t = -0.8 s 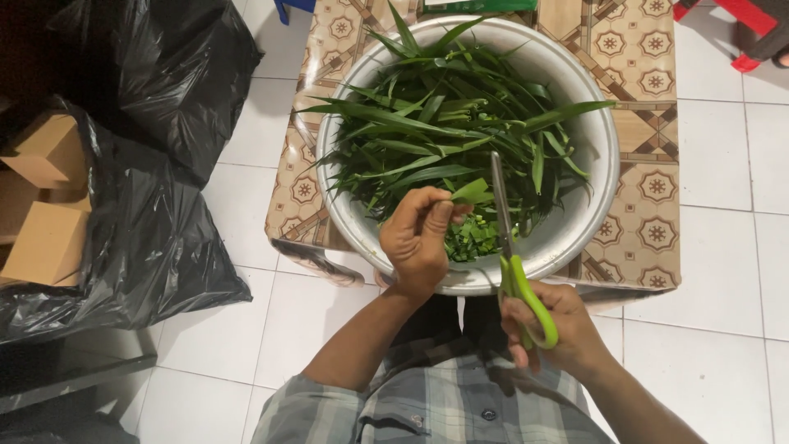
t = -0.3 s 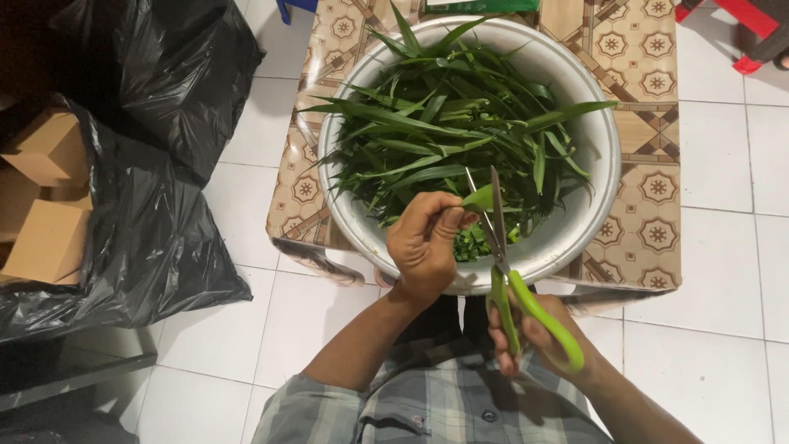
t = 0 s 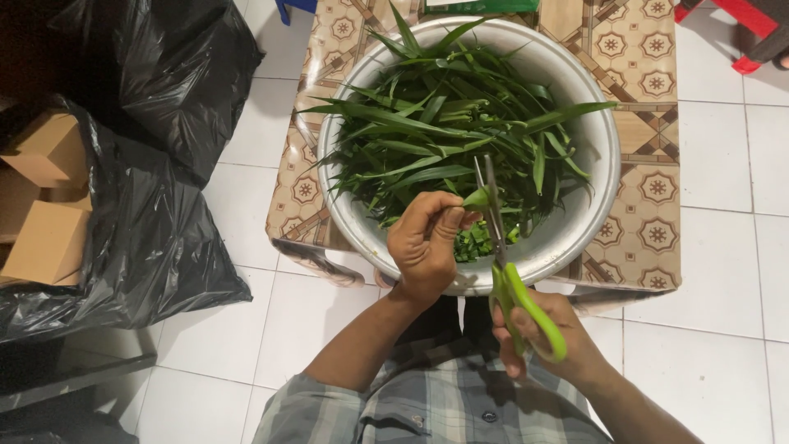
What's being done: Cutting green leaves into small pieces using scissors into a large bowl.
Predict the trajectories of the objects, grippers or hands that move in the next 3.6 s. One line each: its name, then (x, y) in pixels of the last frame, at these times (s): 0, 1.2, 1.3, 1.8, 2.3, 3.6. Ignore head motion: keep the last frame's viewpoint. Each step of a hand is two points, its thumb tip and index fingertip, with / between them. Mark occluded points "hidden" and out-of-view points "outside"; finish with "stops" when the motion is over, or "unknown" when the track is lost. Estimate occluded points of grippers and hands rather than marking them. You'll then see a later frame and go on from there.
green-handled scissors: (503, 261) (498, 261) (495, 263) (490, 257) (494, 265) (520, 281)
left hand: (457, 209)/(459, 203) (456, 190)/(459, 185) (457, 188)/(460, 183) (465, 191)/(468, 188) (463, 191)/(466, 188) (467, 226)/(455, 239)
right hand: (510, 315)/(498, 328) (503, 307)/(490, 324) (502, 315)/(484, 326) (484, 300)/(490, 320) (483, 316)/(500, 323) (522, 321)/(536, 346)

